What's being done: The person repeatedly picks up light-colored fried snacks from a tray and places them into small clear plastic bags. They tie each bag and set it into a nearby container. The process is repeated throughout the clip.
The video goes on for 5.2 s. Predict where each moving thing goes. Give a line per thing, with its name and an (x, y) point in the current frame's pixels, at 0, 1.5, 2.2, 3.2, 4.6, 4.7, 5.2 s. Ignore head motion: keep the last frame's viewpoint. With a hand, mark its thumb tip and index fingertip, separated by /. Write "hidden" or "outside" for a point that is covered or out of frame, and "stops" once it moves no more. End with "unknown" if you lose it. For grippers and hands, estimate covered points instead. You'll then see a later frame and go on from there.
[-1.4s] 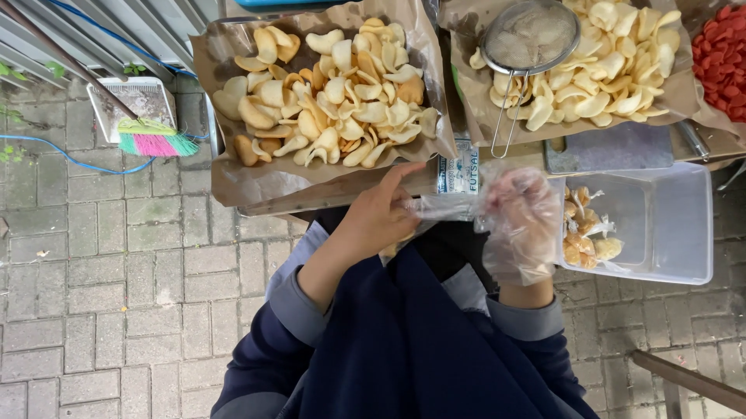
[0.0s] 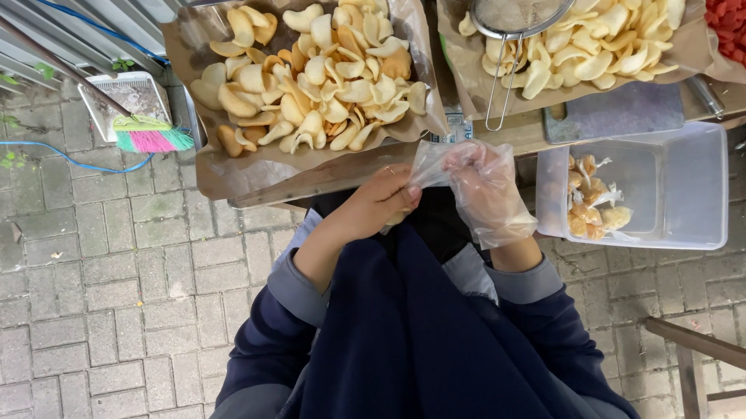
small clear plastic bag filled with snacks: (410, 196) (409, 229) (418, 191) (428, 187) (440, 212) (435, 216) (434, 229)
left hand: (422, 197)/(431, 200) (431, 204)/(436, 207) (401, 183)/(397, 194) (418, 186)/(413, 182) (424, 200)/(420, 196) (424, 200)/(421, 194) (431, 214)/(428, 205)
right hand: (443, 164)/(442, 164) (462, 210)/(472, 202) (402, 208)/(411, 214) (404, 201)/(414, 207) (474, 203)/(454, 191) (453, 205)/(461, 181) (438, 200)/(473, 172)

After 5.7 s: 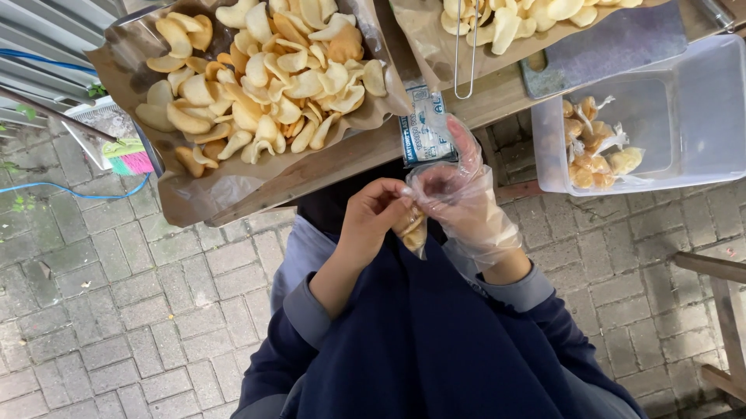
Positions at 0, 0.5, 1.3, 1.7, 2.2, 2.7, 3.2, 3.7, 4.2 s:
small clear plastic bag filled with snacks: (410, 223) (403, 227) (391, 249) (393, 256) (395, 235) (400, 217) (408, 227) (421, 216) (407, 285)
left hand: (411, 203)/(410, 193) (404, 200)/(400, 194) (409, 213)/(404, 204) (405, 230)/(403, 221) (407, 211)/(403, 208) (407, 206)/(408, 205) (413, 230)/(411, 228) (423, 218)/(415, 216) (432, 270)/(421, 269)
right hand: (418, 197)/(460, 120) (402, 210)/(437, 134) (397, 218)/(419, 123) (406, 213)/(407, 149) (415, 205)/(420, 166) (411, 217)/(416, 208) (458, 209)/(463, 221) (423, 228)/(430, 218) (448, 268)/(438, 282)

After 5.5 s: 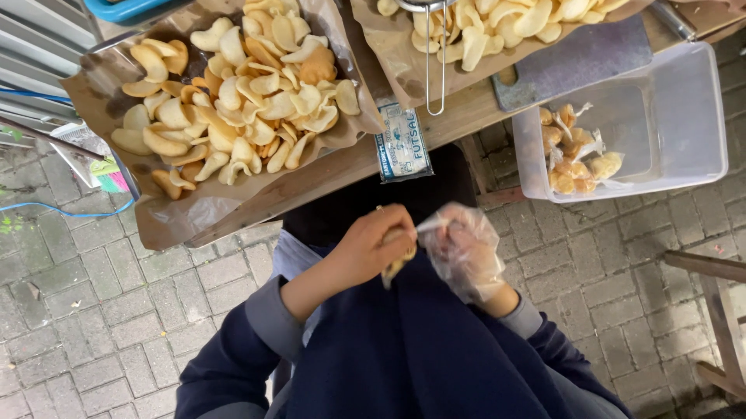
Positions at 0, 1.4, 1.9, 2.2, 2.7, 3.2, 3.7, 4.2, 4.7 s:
small clear plastic bag filled with snacks: (397, 250) (564, 132) stops
small clear plastic bag: hidden hidden hidden hidden (264, 81) (375, 245) (406, 221) (427, 216) (419, 227)
left hand: (413, 249)/(419, 251) (420, 176)/(419, 161) outside outside (282, 96)/(296, 109) (365, 245)/(375, 235) (354, 216)/(354, 205) (435, 224)/(419, 225) (394, 205)/(395, 221)
right hand: (447, 223)/(442, 208) (586, 159)/(593, 148) (608, 184)/(608, 175) (612, 188)/(615, 175) (536, 169)/(548, 147) (397, 227)/(399, 203) (457, 198)/(477, 193) (440, 247)/(458, 209) (449, 210)/(445, 221)

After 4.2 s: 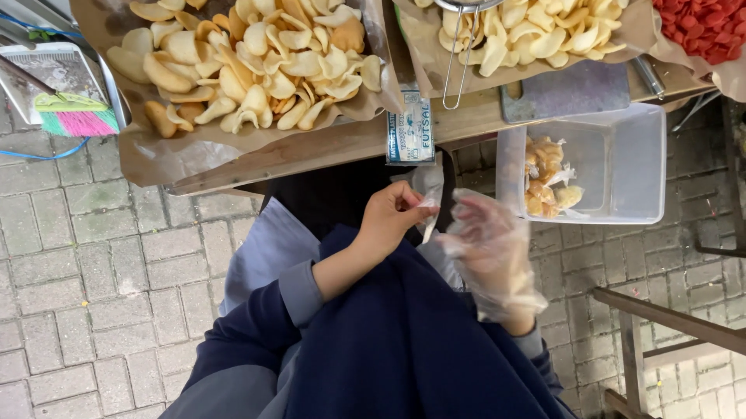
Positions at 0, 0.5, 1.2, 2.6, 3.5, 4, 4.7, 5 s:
small clear plastic bag: (428, 200) (421, 207) (438, 197) (402, 192) (413, 197) (408, 182) (403, 185) (400, 188)
left hand: (434, 209)/(418, 208) (402, 182)/(399, 198) (428, 229)/(423, 232) (378, 180)/(386, 188) (405, 202)/(395, 205) (390, 188)/(394, 165) (383, 171)/(392, 171) (397, 180)/(405, 171)
right hand: (437, 229)/(460, 196) (452, 196)/(447, 205) (457, 191)/(464, 208) (433, 188)/(443, 200) (409, 193)/(438, 211) (423, 179)/(429, 173) (407, 191)/(406, 178) (405, 187)/(402, 171)

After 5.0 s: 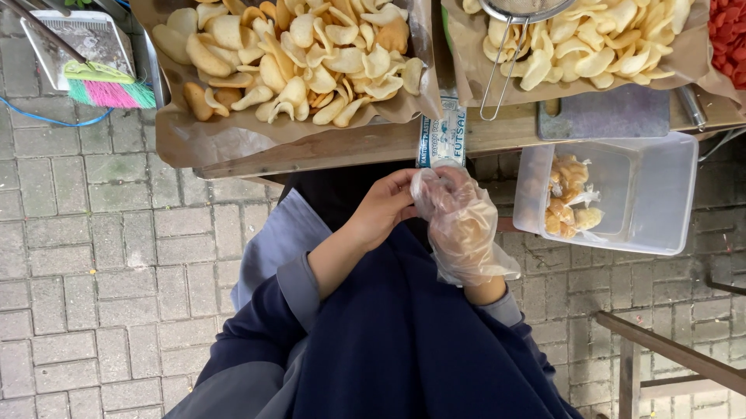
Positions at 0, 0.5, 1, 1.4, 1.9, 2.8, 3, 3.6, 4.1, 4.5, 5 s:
small clear plastic bag: (427, 192) (415, 190) (392, 175) (229, 175) (221, 184) (303, 81) (323, 79) (337, 65) (330, 46) (343, 61) (327, 50)
handful of light-colored fried snacks: hidden hidden hidden hidden (271, 15) (283, 41) (326, 63) (358, 3) (344, 23) (341, 42) (373, 16)
left hand: (425, 184)/(433, 176) (414, 181)/(430, 177) (384, 165)/(397, 152) (210, 177)/(232, 161) (214, 191)/(227, 173) (279, 76)/(299, 58) (308, 77)/(323, 58) (326, 55)/(324, 38) (331, 48)/(325, 22) (339, 58)/(344, 33) (317, 43)/(318, 19)
right hand: (431, 192)/(430, 176) (445, 195)/(441, 174) (449, 186)/(441, 158) (389, 73)/(386, 13) (249, 19)/(277, 7) (289, 66)/(290, 17) (321, 77)/(322, 43) outside (360, 19)/(360, 1) (354, 31)/(359, 2) (366, 27)/(372, 4)

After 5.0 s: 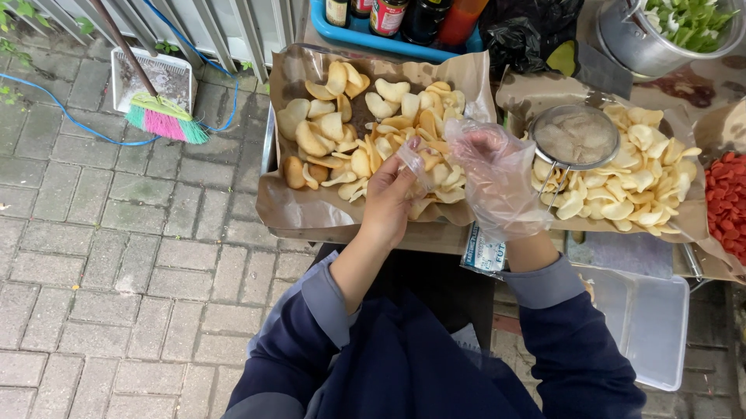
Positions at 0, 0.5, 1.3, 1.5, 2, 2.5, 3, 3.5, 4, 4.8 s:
small clear plastic bag: (418, 165) (428, 168) (416, 177) (421, 187) (422, 204) (400, 212) (416, 246) (447, 283) (454, 299) (463, 295)
handful of light-colored fried snacks: (457, 147) (432, 178) (417, 195) (412, 202) (413, 213) (394, 229) (403, 264) (431, 299) (431, 324) hidden
left hand: (416, 160)/(415, 141) (429, 169)/(433, 152) (410, 166)/(408, 155) (418, 176)/(414, 158) (438, 209)/(427, 177) (392, 190)/(400, 189) (427, 226)/(424, 225) (454, 260)/(450, 260) (455, 255)/(456, 264) (456, 273)/(450, 274)
right hand: (450, 154)/(457, 138) (434, 153)/(444, 127) (434, 177)/(434, 164) (433, 180)/(434, 167) (436, 193)/(439, 184) (449, 205)/(450, 194) (475, 236)/(473, 229) (487, 255)/(496, 246) (495, 273)/(491, 277) (487, 299)/(487, 254)

